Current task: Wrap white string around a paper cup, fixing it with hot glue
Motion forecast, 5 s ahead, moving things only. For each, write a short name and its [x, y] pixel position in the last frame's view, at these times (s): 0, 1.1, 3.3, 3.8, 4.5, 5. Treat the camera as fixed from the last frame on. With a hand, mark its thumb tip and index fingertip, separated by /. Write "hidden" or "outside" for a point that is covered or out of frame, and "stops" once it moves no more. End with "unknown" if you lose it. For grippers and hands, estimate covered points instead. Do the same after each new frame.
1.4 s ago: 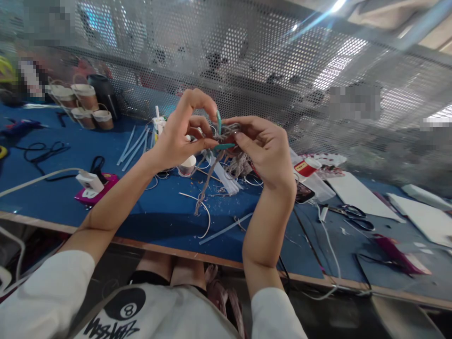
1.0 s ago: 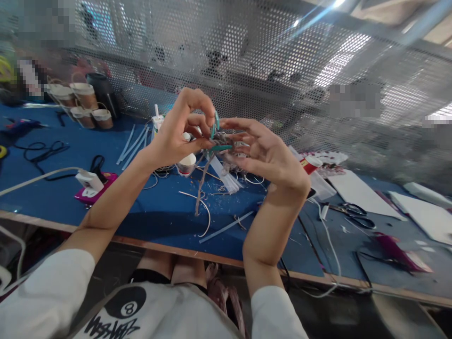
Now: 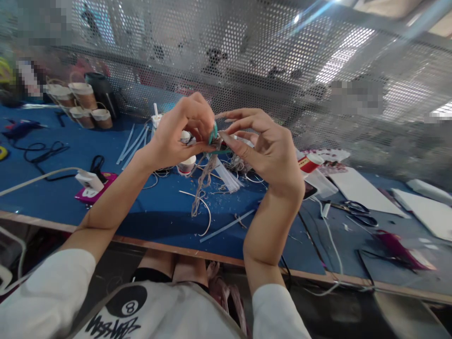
teal plastic clip: [214, 137] [214, 136] [198, 142] [198, 144] [186, 151] [171, 133]
bundle of grey-brown twine: [210, 162] [208, 160] [191, 163] [192, 165] [185, 175] [176, 164]
left hand: [220, 154]/[209, 127] [217, 147]/[212, 128] [194, 140]/[198, 137] [196, 142]/[199, 137] [182, 149]/[186, 148] [164, 135]/[170, 137]
right hand: [224, 140]/[226, 138] [221, 120]/[217, 129] [244, 112]/[235, 148] [194, 147]/[206, 139] [230, 123]/[237, 130] unknown

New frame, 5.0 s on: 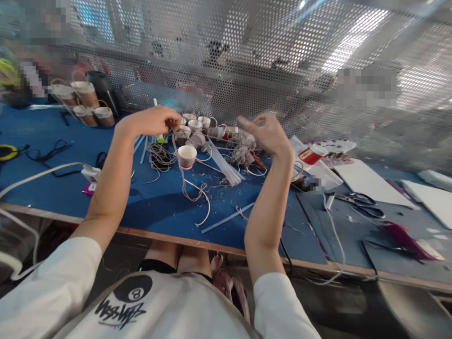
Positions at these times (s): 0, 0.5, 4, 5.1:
left hand: [165, 129]/[171, 132] [173, 130]/[179, 132] [177, 133]/[189, 138] [169, 130]/[179, 134]

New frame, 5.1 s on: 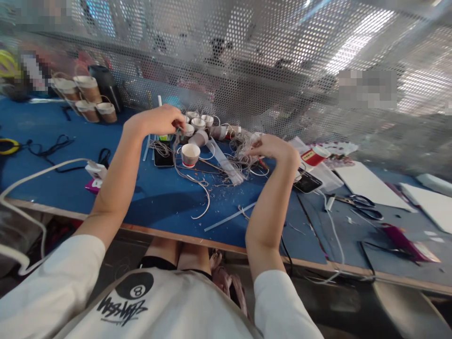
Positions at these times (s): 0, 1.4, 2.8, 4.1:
teal plastic clip: [178, 131] [197, 90] [204, 101] [212, 106]
bundle of grey-brown twine: [177, 156] [197, 123] [208, 127] [208, 142]
left hand: [174, 128]/[183, 132] [204, 83]/[191, 100] [210, 89]/[202, 92] [210, 105]/[203, 96]
right hand: [239, 152]/[251, 151] [235, 110]/[233, 106] [217, 119]/[217, 108] [204, 120]/[212, 121]

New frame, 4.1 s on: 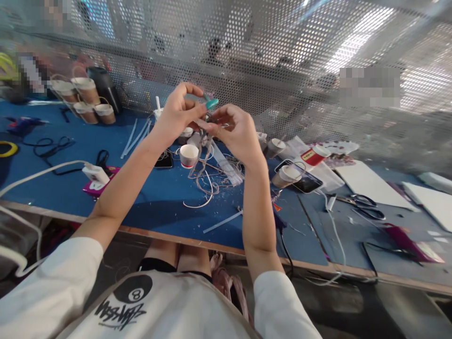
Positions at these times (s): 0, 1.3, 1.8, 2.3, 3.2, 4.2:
teal plastic clip: [210, 106] [211, 109] [211, 108] [211, 107] [210, 109] [199, 112]
bundle of grey-brown twine: [206, 143] [207, 143] [210, 143] [209, 140] [207, 134] [198, 137]
right hand: [201, 120]/[210, 121] [220, 107]/[229, 119] [243, 115]/[227, 98] [225, 114]/[222, 110] unknown

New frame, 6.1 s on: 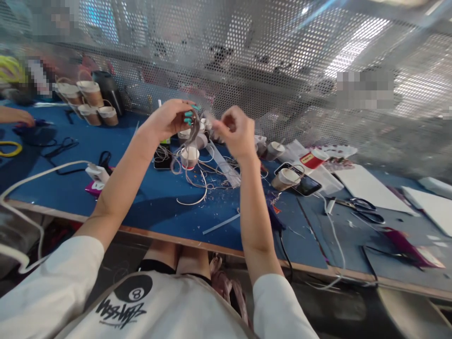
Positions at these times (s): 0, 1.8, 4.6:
teal plastic clip: [191, 116] [191, 120] [166, 109]
bundle of grey-brown twine: [192, 137] [195, 136] [173, 134]
left hand: [191, 108]/[195, 106] [191, 114]/[192, 105] [166, 109]/[169, 106]
right hand: [211, 118]/[219, 124] [192, 129]/[201, 130] [265, 126]/[270, 146]

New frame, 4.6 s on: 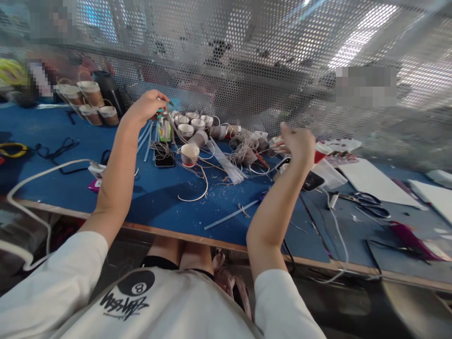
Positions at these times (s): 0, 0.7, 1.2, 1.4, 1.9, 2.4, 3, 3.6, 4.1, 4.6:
teal plastic clip: [166, 106] [181, 112] [167, 104] [170, 107] [179, 118] [172, 110] [185, 100] [134, 72] [135, 77] [177, 148]
bundle of grey-brown twine: [173, 132] [187, 135] [174, 132] [173, 133] [187, 140] [182, 139] [193, 125] [161, 99] [158, 108] [180, 167]
left hand: [166, 107]/[169, 103] [182, 110]/[188, 105] [168, 105]/[171, 100] [172, 106]/[175, 101] [178, 114]/[186, 111] [172, 107]/[177, 104] [186, 93]/[195, 87] [128, 63]/[143, 60] [167, 82]/[166, 80] [175, 147]/[174, 147]
right hand: [266, 121]/[271, 141] [190, 137]/[200, 145] [237, 157]/[253, 163] [233, 157]/[247, 159] [187, 145]/[197, 152] [235, 157]/[252, 159] [185, 157]/[181, 139] [220, 156]/[225, 157] [220, 147]/[227, 163] [222, 122]/[231, 134]

